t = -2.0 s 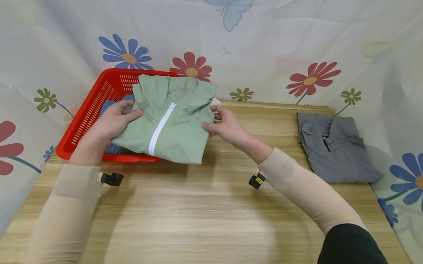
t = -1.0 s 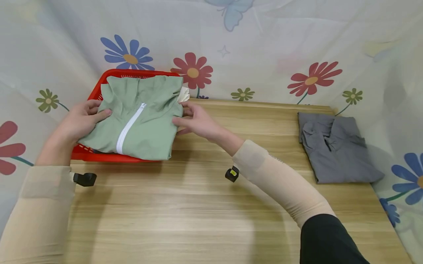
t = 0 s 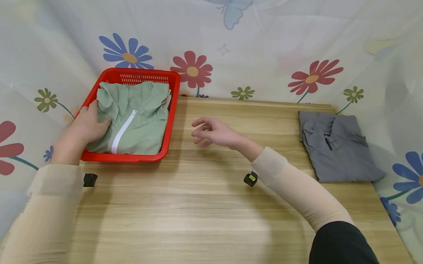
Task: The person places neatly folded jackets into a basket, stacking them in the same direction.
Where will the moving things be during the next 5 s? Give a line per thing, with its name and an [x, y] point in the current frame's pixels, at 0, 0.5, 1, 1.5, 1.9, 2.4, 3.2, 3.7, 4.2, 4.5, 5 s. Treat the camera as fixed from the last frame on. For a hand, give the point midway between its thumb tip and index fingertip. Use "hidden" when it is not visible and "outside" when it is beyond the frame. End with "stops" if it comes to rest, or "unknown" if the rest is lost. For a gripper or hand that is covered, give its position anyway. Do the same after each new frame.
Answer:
left hand: [101, 109] [114, 113] [120, 119] [132, 118] [143, 121] [154, 124] [169, 131] [176, 133] [181, 134] stops
right hand: [190, 131] [204, 137] [210, 138] [219, 135] [223, 134] [224, 135] [227, 135] [230, 135] [239, 132] [245, 132] [253, 132]

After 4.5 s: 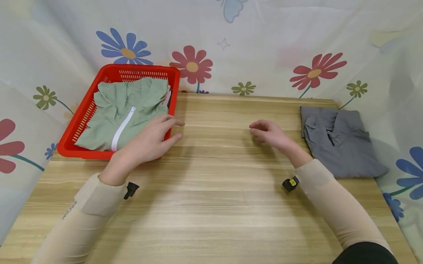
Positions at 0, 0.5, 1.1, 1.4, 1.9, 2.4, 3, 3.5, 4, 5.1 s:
folded gray jacket: [340, 142] [340, 142] [340, 142] [340, 142] [340, 142] [340, 142] [340, 142] [340, 143] [327, 148] [302, 151]
left hand: [180, 132] [180, 131] [179, 131] [179, 131] [179, 131] [179, 131] [179, 131] [180, 132] [180, 133] [192, 142]
right hand: [245, 129] [254, 129] [271, 124] [273, 125] [277, 123] [290, 127] [299, 128] [300, 131] [290, 131] [263, 131]

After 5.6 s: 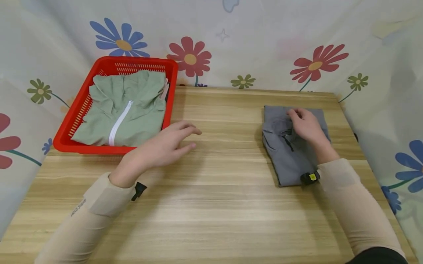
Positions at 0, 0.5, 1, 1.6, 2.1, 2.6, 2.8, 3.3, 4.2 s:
folded gray jacket: [299, 145] [300, 145] [295, 147] [292, 148] [292, 148] [293, 148] [292, 148] [290, 150] [290, 166]
left hand: [196, 142] [197, 143] [198, 144] [205, 151] [212, 154] [223, 153] [226, 154] [228, 155] [234, 152]
right hand: [283, 112] [294, 124] [285, 129] [282, 130] [289, 133] [309, 134] [307, 139] [304, 142] [301, 155]

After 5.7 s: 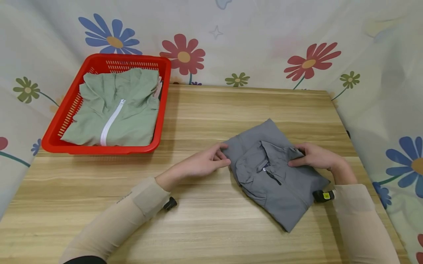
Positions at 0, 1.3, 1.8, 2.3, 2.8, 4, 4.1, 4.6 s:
left hand: [225, 153] [225, 141] [224, 142] [225, 145] [224, 147] [224, 154] [224, 153] [224, 144]
right hand: [279, 156] [277, 151] [277, 149] [274, 148] [273, 148] [272, 144] [274, 144] [279, 152]

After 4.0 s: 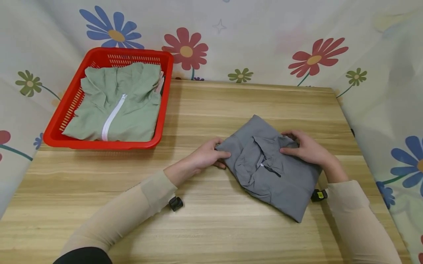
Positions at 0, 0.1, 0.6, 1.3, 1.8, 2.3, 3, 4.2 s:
folded gray jacket: [273, 167] [274, 167] [274, 167] [267, 167] [267, 167] [265, 168] [263, 169] [261, 169]
left hand: [226, 151] [226, 150] [226, 141] [221, 144] [225, 142] [224, 144] stops
right hand: [275, 142] [277, 142] [282, 150] [275, 141] [292, 156] [272, 147] [267, 149] [265, 148]

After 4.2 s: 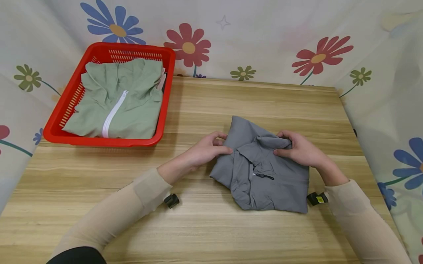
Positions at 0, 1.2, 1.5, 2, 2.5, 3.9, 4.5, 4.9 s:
folded gray jacket: [263, 169] [263, 168] [263, 168] [263, 169] [262, 169] [261, 167] [254, 158] [245, 155]
left hand: [226, 144] [225, 145] [225, 144] [225, 144] [225, 144] [223, 142] [217, 133] [209, 128]
right hand: [267, 147] [267, 148] [266, 148] [266, 148] [266, 148] [268, 145] [265, 139] [260, 135]

